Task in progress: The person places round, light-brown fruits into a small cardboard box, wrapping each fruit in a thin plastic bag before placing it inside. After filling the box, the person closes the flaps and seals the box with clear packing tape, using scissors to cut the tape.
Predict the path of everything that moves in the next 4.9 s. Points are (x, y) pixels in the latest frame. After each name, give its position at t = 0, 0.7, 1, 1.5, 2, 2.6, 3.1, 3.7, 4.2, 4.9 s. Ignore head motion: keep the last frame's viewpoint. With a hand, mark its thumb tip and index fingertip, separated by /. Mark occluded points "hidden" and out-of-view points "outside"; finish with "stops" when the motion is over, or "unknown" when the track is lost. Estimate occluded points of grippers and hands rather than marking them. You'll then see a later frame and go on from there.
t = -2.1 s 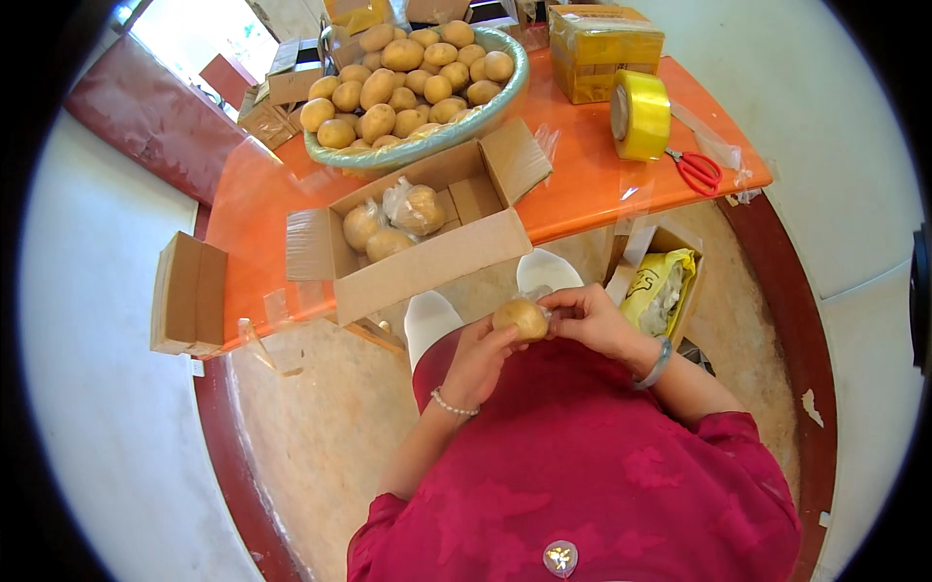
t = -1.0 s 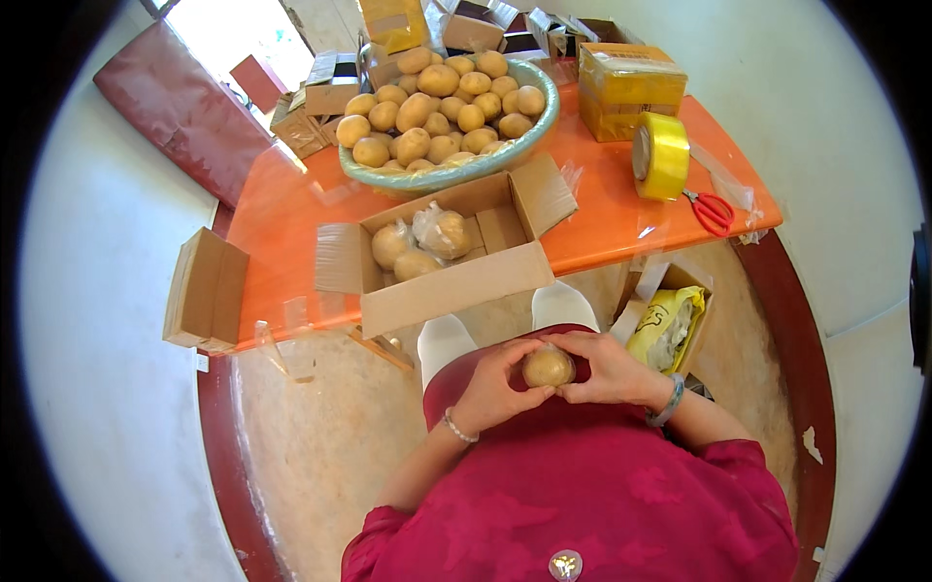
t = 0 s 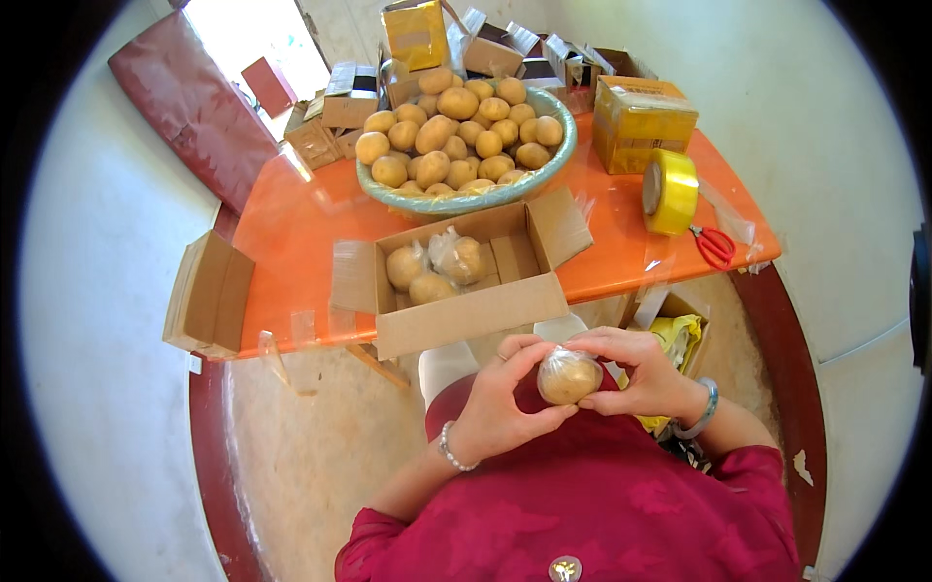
plastic-wrapped light-brown fruit: (568, 377) (500, 263) (496, 278) stops
left hand: (562, 406)/(556, 345) (474, 351)/(468, 315) (472, 351)/(468, 315) (479, 351)/(468, 314) (474, 344)/(463, 315) (552, 383)/(564, 369) (537, 388)/(547, 369) (537, 390)/(545, 371) (542, 396)/(552, 375) (629, 369)/(620, 365)
right hand: (586, 400)/(570, 347) (509, 266)/(510, 251) (501, 273)/(507, 278) (505, 277)/(502, 270) (542, 236)/(533, 220) (698, 330)/(698, 342) (664, 384)/(659, 377) (653, 375)/(656, 375) (654, 405)/(653, 406) (669, 369)/(665, 365)

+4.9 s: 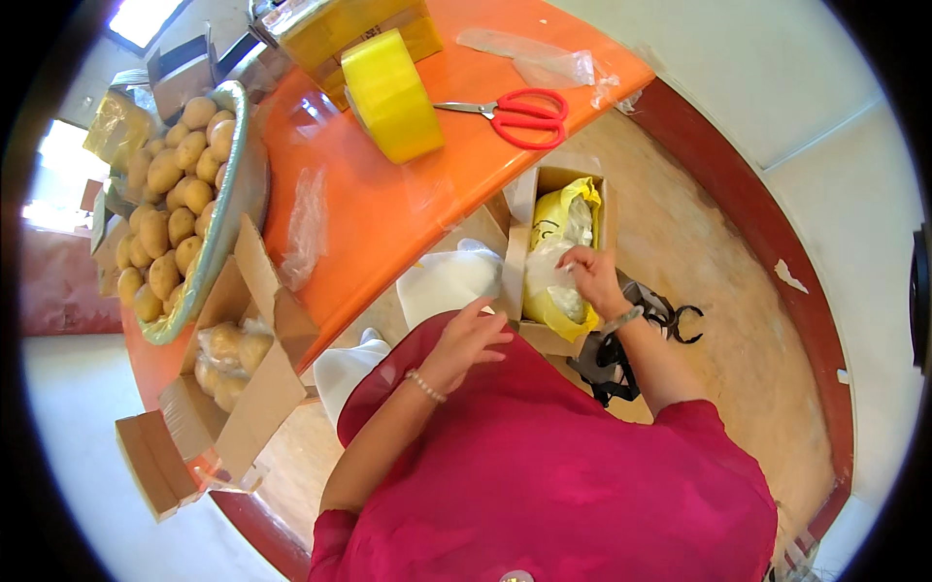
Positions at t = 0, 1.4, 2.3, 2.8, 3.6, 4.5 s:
oval light-brown fruit: (153, 233) (153, 233) (153, 233) (154, 236) (325, 431) (388, 349)
thin clear plastic bag: (550, 274) (430, 353) (452, 371) (441, 371) (429, 382) (411, 362)
left hand: (501, 315)/(498, 304) (365, 355)/(373, 346) (382, 372)/(387, 361) (377, 376)/(393, 380) (352, 375)/(362, 362) (398, 374)/(378, 346)
right hand: (571, 267)/(563, 266) (496, 321)/(492, 298) (413, 415)/(370, 385) (171, 213)/(148, 225) (365, 447)/(316, 392) (406, 363)/(396, 352)

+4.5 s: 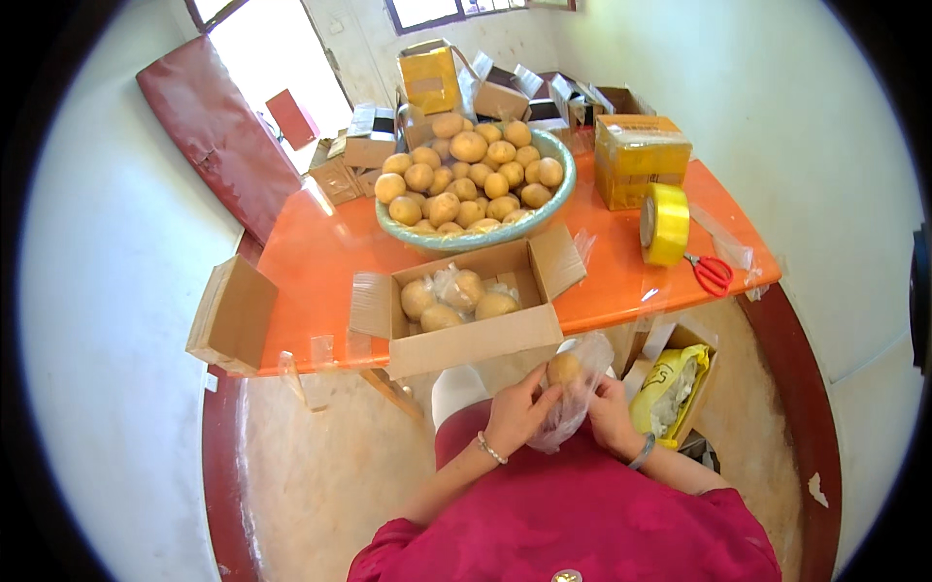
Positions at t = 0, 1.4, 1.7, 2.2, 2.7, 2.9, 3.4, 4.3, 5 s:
oval light-brown fruit: (565, 371) (543, 404) (551, 400) (548, 390) (547, 381) (544, 383) (555, 397) (575, 408) (558, 406)
thin clear plastic bag: (571, 390) (544, 439) (561, 428) (565, 423) (551, 417) (552, 421) (543, 442) (557, 422) (547, 424)
left hand: (559, 392)/(547, 370) (567, 418)/(558, 382) (552, 420)/(548, 381) (548, 402)/(544, 370) (542, 387)/(562, 388) (549, 385)/(570, 390) (555, 414)/(560, 408) (545, 400)/(559, 389) (549, 408)/(555, 388)
right hand: (573, 386)/(564, 378) (554, 417)/(536, 390) (560, 425)/(553, 381) (556, 411)/(557, 405) (559, 399)/(565, 396) (561, 409)/(563, 403) (577, 413)/(549, 396) (591, 397)/(569, 402) (571, 403)/(559, 383)

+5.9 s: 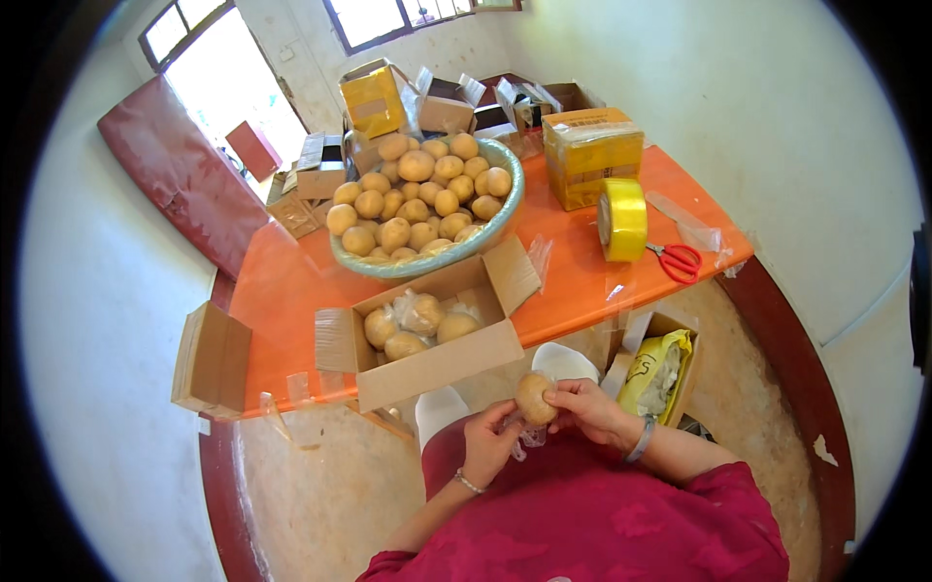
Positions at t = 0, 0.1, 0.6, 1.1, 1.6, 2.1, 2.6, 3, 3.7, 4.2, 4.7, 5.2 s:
oval light-brown fruit: (536, 399) (535, 402) (538, 406) (540, 413) (545, 401) (543, 405) (543, 400) (540, 402) (453, 295) (455, 298) (496, 308) (492, 305)
thin clear plastic bag: (532, 416) (531, 417) (537, 405) (538, 408) (543, 394) (543, 399) (541, 394) (539, 398) (451, 289) (452, 296) (494, 307) (489, 304)
small brown cardboard box: (428, 324) (428, 324) (428, 324) (428, 324) (428, 324) (428, 324) (428, 324) (428, 324) (428, 329) (433, 328) (468, 334) (466, 337)
left hand: (522, 421)/(520, 403) (516, 416)/(514, 399) (516, 410)/(525, 395) (519, 412)/(525, 398) (519, 403)/(520, 387) (535, 410)/(534, 388) (534, 409)/(535, 384) (535, 417)/(533, 387) (449, 390)/(440, 357) (443, 383)/(443, 351) (484, 392)/(487, 359) (510, 399)/(488, 358)
right hand: (547, 394)/(536, 401) (545, 398)/(535, 401) (543, 412)/(534, 395) (547, 417)/(538, 392) (553, 408)/(541, 385) (552, 413)/(542, 384) (552, 418)/(545, 385) (553, 425)/(546, 383) (475, 302)/(470, 277) (471, 300)/(477, 296) (516, 320)/(511, 311) (519, 316)/(516, 308)

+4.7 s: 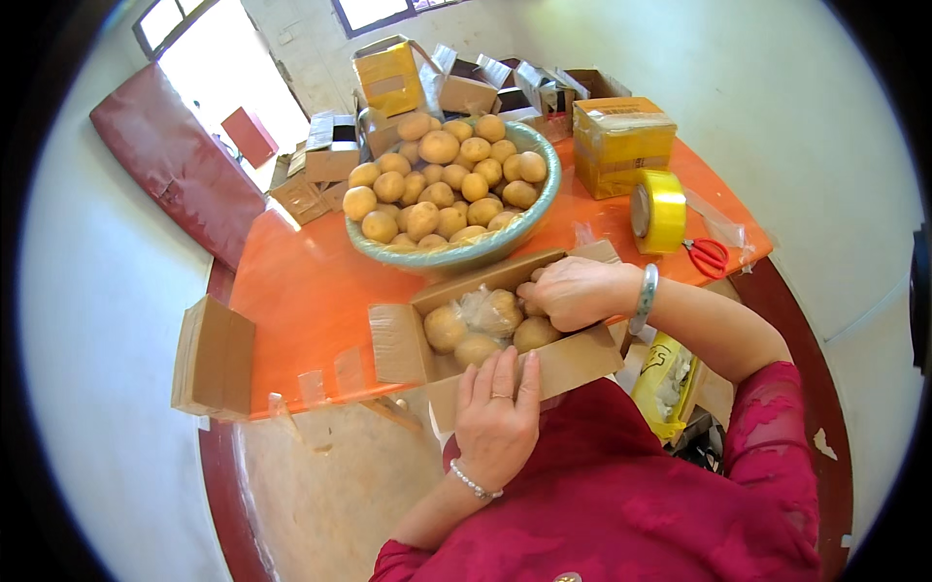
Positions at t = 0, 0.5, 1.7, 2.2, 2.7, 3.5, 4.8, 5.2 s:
left hand: (525, 390)/(529, 356) (551, 396)/(531, 355) (391, 401)/(405, 347) (480, 442)/(416, 346) (468, 404)/(421, 349) (430, 381)/(431, 355) (439, 386)/(414, 347) (447, 387)/(416, 346)
right hand: (553, 314)/(545, 303) (558, 309)/(554, 301) (617, 292)/(618, 255) (624, 345)/(592, 288) (590, 349)/(585, 295) (595, 322)/(586, 315) (594, 331)/(594, 301) (597, 326)/(599, 295)

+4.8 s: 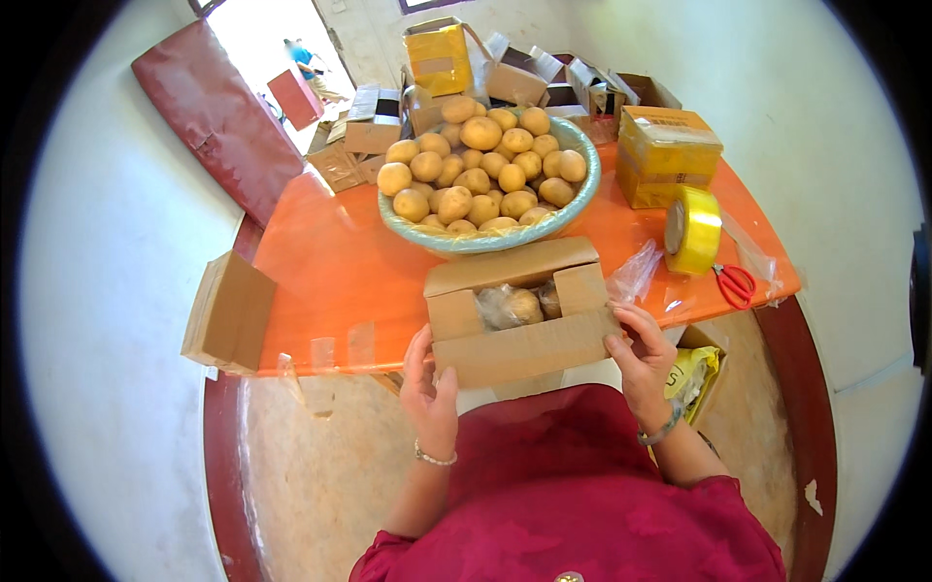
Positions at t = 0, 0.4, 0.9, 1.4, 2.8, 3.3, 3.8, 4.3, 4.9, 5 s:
small brown cardboard box: (518, 314) (521, 315) (521, 314) (525, 328) (503, 287) stops
crumpled clear plastic scrap: (633, 272) (633, 272) (633, 272) (633, 272) (633, 272) (633, 272) (633, 280) (590, 398) (691, 394) (675, 411)
left hand: (447, 372)/(428, 329) (455, 374)/(430, 328) (456, 379)/(431, 331) (452, 363)/(418, 314) (455, 339)/(436, 289) (522, 382)/(531, 348) (594, 421)/(608, 399) (583, 400)/(584, 384) (603, 408)/(614, 386) (592, 408)/(601, 387)
right hand: (609, 342)/(614, 311) (613, 338)/(619, 306) (596, 249)/(605, 206) (608, 322)/(606, 304) (565, 329)/(566, 281) (708, 267)/(723, 238) (626, 304)/(628, 284) (622, 404)/(618, 390) (685, 399)/(683, 403) (671, 414)/(668, 417)

